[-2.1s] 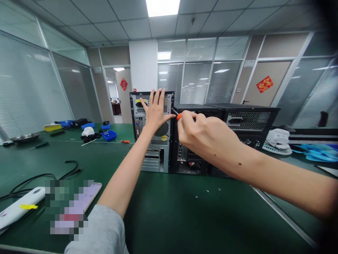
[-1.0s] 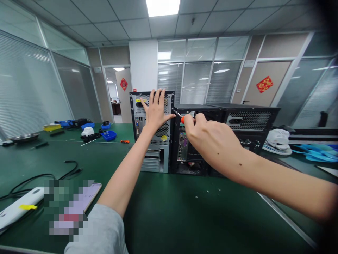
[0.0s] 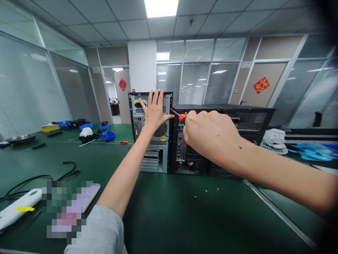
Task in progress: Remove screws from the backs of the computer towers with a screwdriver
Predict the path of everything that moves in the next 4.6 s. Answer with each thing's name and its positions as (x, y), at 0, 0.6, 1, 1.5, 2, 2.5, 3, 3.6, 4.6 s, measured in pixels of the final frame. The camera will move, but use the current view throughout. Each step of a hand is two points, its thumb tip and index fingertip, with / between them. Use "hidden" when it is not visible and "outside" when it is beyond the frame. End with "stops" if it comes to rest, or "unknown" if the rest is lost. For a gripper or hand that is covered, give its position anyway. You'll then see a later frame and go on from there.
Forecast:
left hand: (171, 114)/(165, 89) (172, 115)/(165, 90) (171, 115)/(165, 89) (170, 114)/(164, 89) (170, 113)/(165, 90) (170, 113)/(164, 90) (169, 112)/(164, 89) (175, 123)/(171, 113) (179, 125)/(181, 119)
right hand: (193, 127)/(191, 129) (187, 131)/(189, 125) (181, 124)/(183, 124) (179, 121)/(180, 125) (183, 121)/(184, 126) (185, 118)/(185, 121) (185, 119)/(184, 119) (184, 121)/(181, 124) (190, 141)/(178, 128)

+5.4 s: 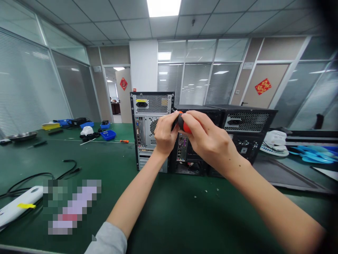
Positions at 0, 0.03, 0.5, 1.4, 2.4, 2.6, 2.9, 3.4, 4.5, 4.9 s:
left hand: (177, 122)/(178, 115) (177, 123)/(178, 114) (178, 128)/(176, 118) (180, 122)/(192, 115) (178, 119)/(191, 122) (177, 119)/(189, 119) (177, 122)/(192, 121) (175, 121)/(192, 120) (173, 117)/(181, 121) (151, 117)/(152, 114)
right hand: (189, 132)/(177, 116) (188, 132)/(178, 116) (181, 130)/(183, 118) (180, 132)/(190, 119) (182, 129)/(198, 133) (185, 127)/(195, 123) (195, 137)/(181, 126) (191, 135)/(178, 123) (183, 135)/(181, 118) (185, 135)/(180, 119)

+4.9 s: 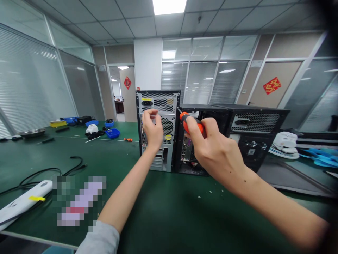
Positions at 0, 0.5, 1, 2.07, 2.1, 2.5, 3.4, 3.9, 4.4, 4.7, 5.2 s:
orange and black screwdriver: (185, 119) (190, 115) (192, 113) (190, 115) (190, 116) (187, 117) (185, 117) (186, 119) (184, 120) (183, 116) (185, 115)
left hand: (158, 115)/(159, 113) (161, 91)/(162, 90) stops
right hand: (195, 134)/(189, 117) (207, 128)/(196, 113) (211, 122)/(202, 118) (204, 122)/(204, 132) (205, 122)/(204, 133) (204, 128)/(198, 137) (196, 129)/(193, 132) (190, 125)/(192, 132) (190, 127)/(190, 133) (195, 123)/(189, 128) (200, 126)/(193, 126)

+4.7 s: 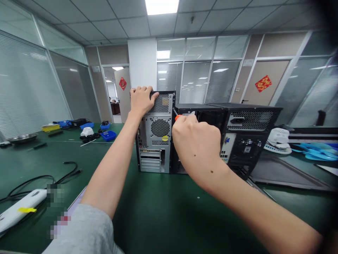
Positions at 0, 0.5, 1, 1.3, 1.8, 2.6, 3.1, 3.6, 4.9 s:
right hand: (191, 125)/(185, 130) (196, 129)/(189, 128) (196, 128)/(190, 130) (196, 126)/(191, 131) (192, 131)/(189, 130) (186, 127)/(184, 136) (195, 129)/(190, 136) (192, 130)/(185, 133) (187, 126)/(186, 127)

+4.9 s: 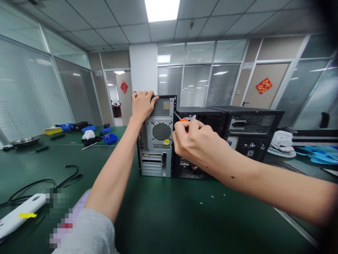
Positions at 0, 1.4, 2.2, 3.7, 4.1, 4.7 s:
orange and black screwdriver: (184, 122) (183, 123) (180, 125) (201, 161) (193, 187) (197, 196)
left hand: (158, 97)/(156, 97) (157, 96)/(156, 97) (157, 97)/(155, 98) (185, 161)/(183, 158) (198, 198)/(202, 195) (194, 202)/(193, 204)
right hand: (189, 133)/(188, 132) (194, 131)/(190, 134) (189, 133)/(187, 134) (209, 173)/(212, 162) (202, 196)/(201, 186) (207, 205)/(205, 197)

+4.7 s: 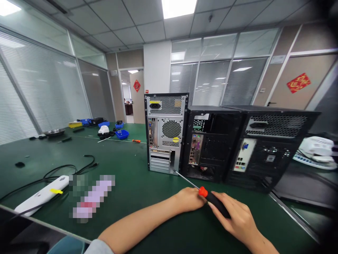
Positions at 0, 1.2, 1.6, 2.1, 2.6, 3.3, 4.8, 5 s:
orange and black screwdriver: (204, 193) (212, 188) (213, 188) (210, 191) (209, 192) (209, 192) (203, 194) (200, 199)
small silver screw: hidden (184, 162) (179, 167) (177, 167) (175, 169) (175, 171) (185, 164) (182, 171)
left hand: (200, 200)/(200, 202) (183, 173)/(187, 171) (176, 165)/(178, 164) (175, 166)/(173, 165) (176, 169)/(174, 166) (176, 169)/(174, 168) (173, 173)/(174, 167) (173, 174)/(174, 167)
right hand: (213, 203)/(212, 194) (217, 200)/(219, 192) (219, 200)/(221, 193) (217, 203)/(218, 194) (217, 204)/(217, 194) (219, 204)/(218, 194) (205, 200)/(208, 211) (201, 201)/(203, 212)

